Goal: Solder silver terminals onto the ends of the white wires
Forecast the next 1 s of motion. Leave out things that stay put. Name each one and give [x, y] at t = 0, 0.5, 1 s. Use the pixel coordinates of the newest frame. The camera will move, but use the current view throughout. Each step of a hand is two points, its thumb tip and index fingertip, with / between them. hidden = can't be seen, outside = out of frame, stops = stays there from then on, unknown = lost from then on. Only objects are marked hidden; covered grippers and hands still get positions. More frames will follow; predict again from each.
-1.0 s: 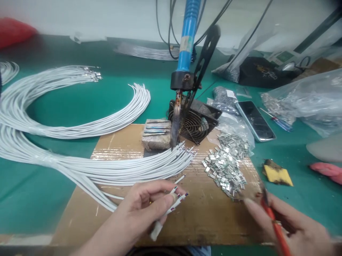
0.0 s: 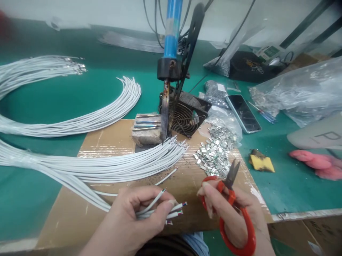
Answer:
red-handled scissors: [229, 201] [226, 199] [201, 221]
thin solder wire: [254, 216] [246, 230] [238, 245]
left hand: [172, 199]/[174, 213] [178, 201]/[176, 214] [175, 198]/[183, 205]
right hand: [203, 182]/[200, 197] [197, 181]/[197, 199] [185, 217]/[210, 235]

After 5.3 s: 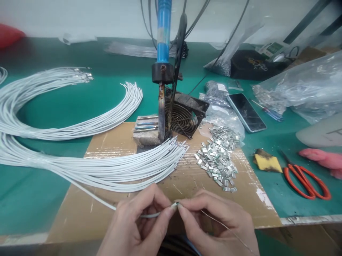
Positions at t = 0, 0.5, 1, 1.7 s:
small bunch of white wires: [155, 214] [153, 210] [147, 197] [146, 190]
thin solder wire: hidden [202, 201] [177, 179] hidden
left hand: [171, 203]/[167, 221] [175, 190]/[167, 210] [169, 184]/[161, 195] [163, 179]/[157, 191]

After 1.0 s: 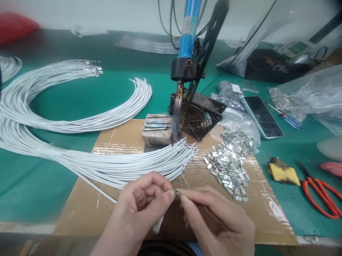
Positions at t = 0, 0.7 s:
small bunch of white wires: [156, 201] [154, 192]
left hand: [180, 189]/[169, 199] [172, 182]/[165, 193]
right hand: [184, 195]/[179, 202] [204, 175]/[202, 185]

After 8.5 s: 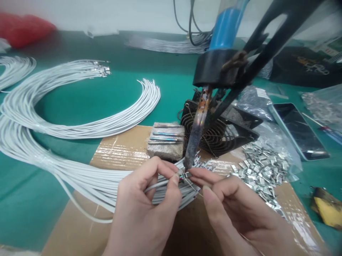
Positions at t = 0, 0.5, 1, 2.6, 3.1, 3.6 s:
left hand: [175, 176]/[179, 188] [177, 169]/[181, 180] [176, 169]/[180, 182] [175, 170]/[179, 181] [177, 172]/[180, 183] [178, 172]/[182, 184]

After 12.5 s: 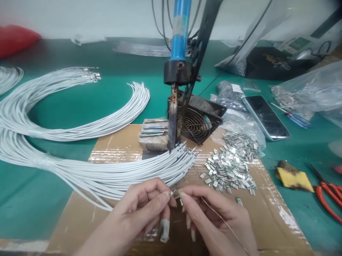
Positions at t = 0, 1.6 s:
left hand: [174, 188]/[171, 207] [178, 196]/[164, 212]

